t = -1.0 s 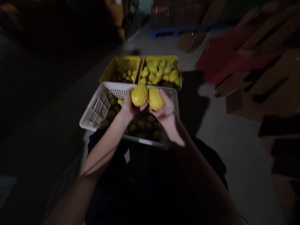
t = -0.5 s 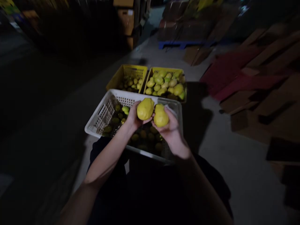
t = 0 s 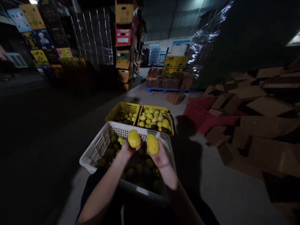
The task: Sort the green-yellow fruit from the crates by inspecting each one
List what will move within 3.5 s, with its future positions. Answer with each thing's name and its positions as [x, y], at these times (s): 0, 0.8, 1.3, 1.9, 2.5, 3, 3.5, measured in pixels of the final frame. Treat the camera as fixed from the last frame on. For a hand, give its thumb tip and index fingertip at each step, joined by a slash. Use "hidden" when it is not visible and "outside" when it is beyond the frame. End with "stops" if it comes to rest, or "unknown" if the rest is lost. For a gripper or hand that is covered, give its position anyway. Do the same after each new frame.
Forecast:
oval yellow lemon: [134, 139] [133, 138] [142, 133] [135, 134] [135, 136] [134, 137] [134, 134]
large yellow lemon: [151, 145] [155, 142] [141, 144] [146, 144] [153, 143] [153, 146] [155, 143]
left hand: [131, 135]/[136, 132] [129, 129]/[135, 130] [138, 133]/[142, 133] [131, 129]/[136, 128] [131, 130]/[135, 129] [128, 132]/[134, 131] [130, 128]/[135, 127]

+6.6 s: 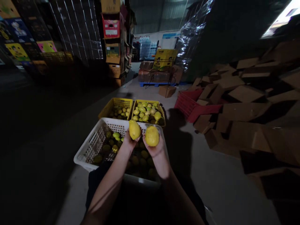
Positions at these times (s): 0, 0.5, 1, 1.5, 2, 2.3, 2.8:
oval yellow lemon: hidden [133, 130] [131, 125] [131, 122] [128, 127] [135, 132] [135, 134]
right hand: [156, 131]/[154, 130] [155, 132]/[151, 130] [153, 131]/[147, 131] [152, 132]/[147, 132] [160, 128]/[153, 127] stops

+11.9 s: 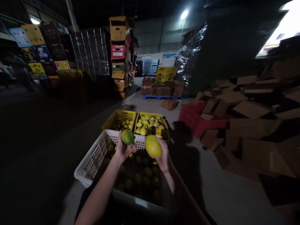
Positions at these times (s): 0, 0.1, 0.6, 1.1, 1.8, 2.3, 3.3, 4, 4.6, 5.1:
green lemon: [128, 137] [128, 141] [132, 134] [139, 141] [139, 138] [139, 138] [131, 140] [128, 139] [128, 144] [129, 145]
large greenish-yellow lemon: [153, 146] [151, 147] [145, 144] [153, 141] [154, 140] [153, 140] [149, 146] [146, 146] [149, 150] [148, 151]
left hand: [122, 131]/[132, 135] [124, 134]/[132, 136] [127, 132]/[132, 134] [140, 138]/[138, 136] [145, 149]/[139, 132] [145, 147]/[138, 132] [126, 133]/[133, 133] [126, 134]/[132, 133] [127, 133]/[132, 137] [128, 134]/[132, 138]
right hand: [157, 138]/[154, 139] [155, 138]/[153, 139] [149, 136]/[145, 138] [154, 136]/[153, 133] [147, 143]/[153, 133] [147, 142]/[156, 133] [152, 137]/[149, 138] [149, 139]/[147, 139] [151, 139]/[144, 143] [151, 140]/[144, 144]

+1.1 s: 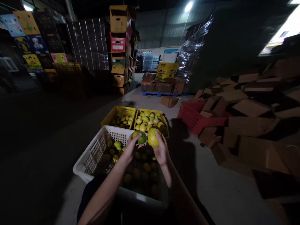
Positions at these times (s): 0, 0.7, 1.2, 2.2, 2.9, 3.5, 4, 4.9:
green lemon: [140, 137] [140, 134] [140, 134] [131, 136] [129, 134] [129, 140] [130, 141] [128, 133]
large greenish-yellow lemon: [154, 137] [155, 136] [155, 136] [149, 142] [147, 142] [150, 146] [149, 147] [148, 142]
left hand: [141, 134]/[139, 132] [146, 145]/[140, 128] [146, 143]/[139, 128] [127, 129]/[133, 129] [126, 130]/[132, 129] [128, 129]/[132, 133] [129, 130]/[133, 134] [125, 128]/[133, 126]
right hand: [155, 132]/[154, 129] [148, 139]/[155, 129] [148, 138]/[158, 129] [153, 133]/[150, 134] [150, 135]/[148, 135] [153, 135]/[145, 139] [152, 136]/[145, 140] [151, 139]/[151, 134]

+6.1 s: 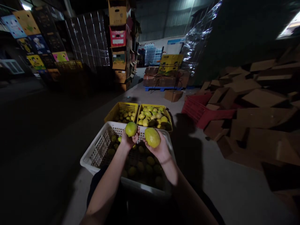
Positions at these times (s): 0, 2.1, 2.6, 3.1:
large greenish-yellow lemon: [152, 137] [157, 155] [155, 130] [154, 118]
left hand: [130, 127]/[137, 125] [121, 137]/[118, 139] unknown
right hand: [154, 130]/[151, 130] [159, 148]/[158, 148] unknown

